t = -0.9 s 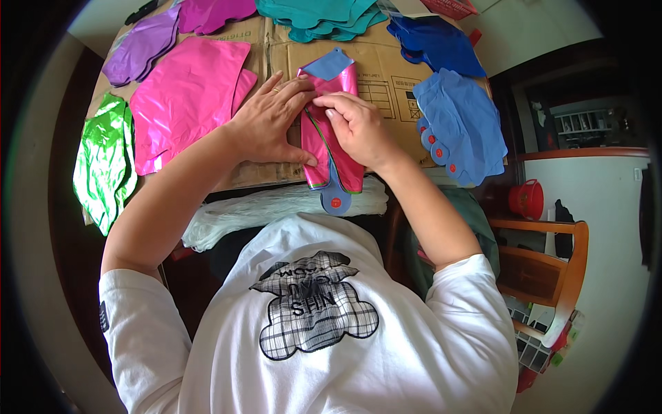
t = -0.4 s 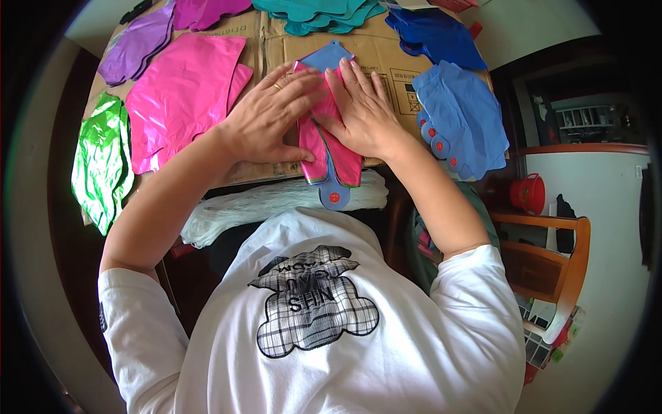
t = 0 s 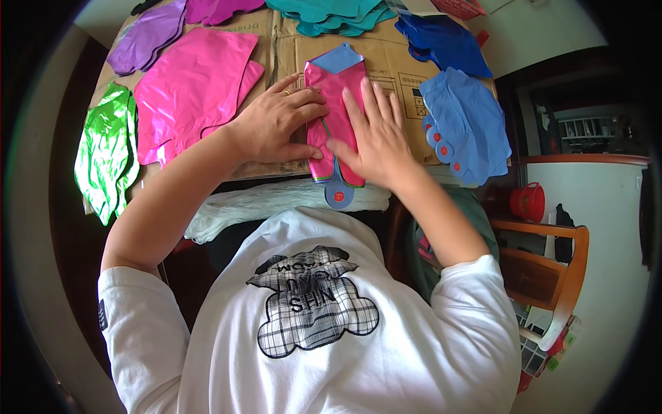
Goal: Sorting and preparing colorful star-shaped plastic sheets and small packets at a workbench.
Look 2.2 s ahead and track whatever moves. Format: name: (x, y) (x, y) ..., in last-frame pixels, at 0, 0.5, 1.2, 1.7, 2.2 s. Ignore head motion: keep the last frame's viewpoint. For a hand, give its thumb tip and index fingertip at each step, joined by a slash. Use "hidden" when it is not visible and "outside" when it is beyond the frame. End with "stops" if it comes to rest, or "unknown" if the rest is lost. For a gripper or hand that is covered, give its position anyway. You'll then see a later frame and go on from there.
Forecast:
pink and blue folded foil balloon bundle: (336, 122) (340, 123) (346, 109) (349, 100) (367, 107)
left hand: (316, 154)/(327, 107) (316, 153)/(327, 108) (308, 94)/(311, 68) (325, 97)/(336, 98) (333, 97)/(349, 95)
right hand: (330, 142)/(350, 88) (376, 100)/(372, 103) (357, 99)/(352, 100) (384, 112)/(371, 128) (390, 114)/(378, 123)

